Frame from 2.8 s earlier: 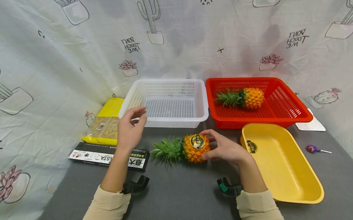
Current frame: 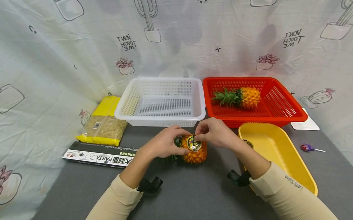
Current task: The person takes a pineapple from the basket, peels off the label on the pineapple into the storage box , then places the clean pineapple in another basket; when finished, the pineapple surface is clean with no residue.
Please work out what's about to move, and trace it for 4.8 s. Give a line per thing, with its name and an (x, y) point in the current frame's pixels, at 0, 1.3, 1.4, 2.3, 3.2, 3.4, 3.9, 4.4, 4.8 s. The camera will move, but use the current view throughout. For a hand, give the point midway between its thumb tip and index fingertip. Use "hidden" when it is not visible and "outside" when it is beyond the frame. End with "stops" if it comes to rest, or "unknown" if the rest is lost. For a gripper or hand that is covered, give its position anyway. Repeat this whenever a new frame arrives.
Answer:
round yellow and black label sticker: (194, 143) (194, 142) (195, 141) (214, 137) (249, 143) (255, 143) (263, 145) stops
right hand: (195, 139) (195, 138) (197, 136) (217, 131) (250, 137) (256, 137) (263, 140) stops

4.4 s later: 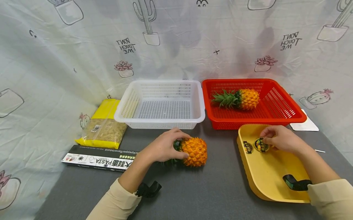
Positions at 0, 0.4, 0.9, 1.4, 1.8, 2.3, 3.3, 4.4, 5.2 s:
left hand: (189, 147) (189, 148) (189, 148) (189, 148) (189, 148) (189, 148) (188, 147) (186, 145) (167, 122)
right hand: (262, 141) (262, 143) (257, 146) (254, 142) (239, 135) (220, 134) (195, 148) (193, 149) (199, 155)

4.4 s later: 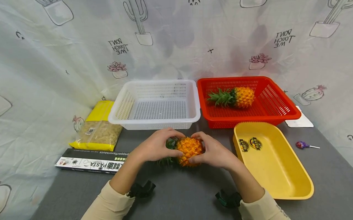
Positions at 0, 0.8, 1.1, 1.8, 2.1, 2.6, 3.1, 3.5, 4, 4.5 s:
small orange pineapple with green leaves: (186, 151) (188, 158) (194, 161) (223, 133) (230, 126) (241, 104) (242, 101) (242, 100) (243, 101) hidden
left hand: (182, 145) (162, 123) stops
right hand: (189, 149) (194, 155) (201, 157) (234, 128) (242, 121) (253, 101) (252, 97) (251, 96) (253, 98) unknown

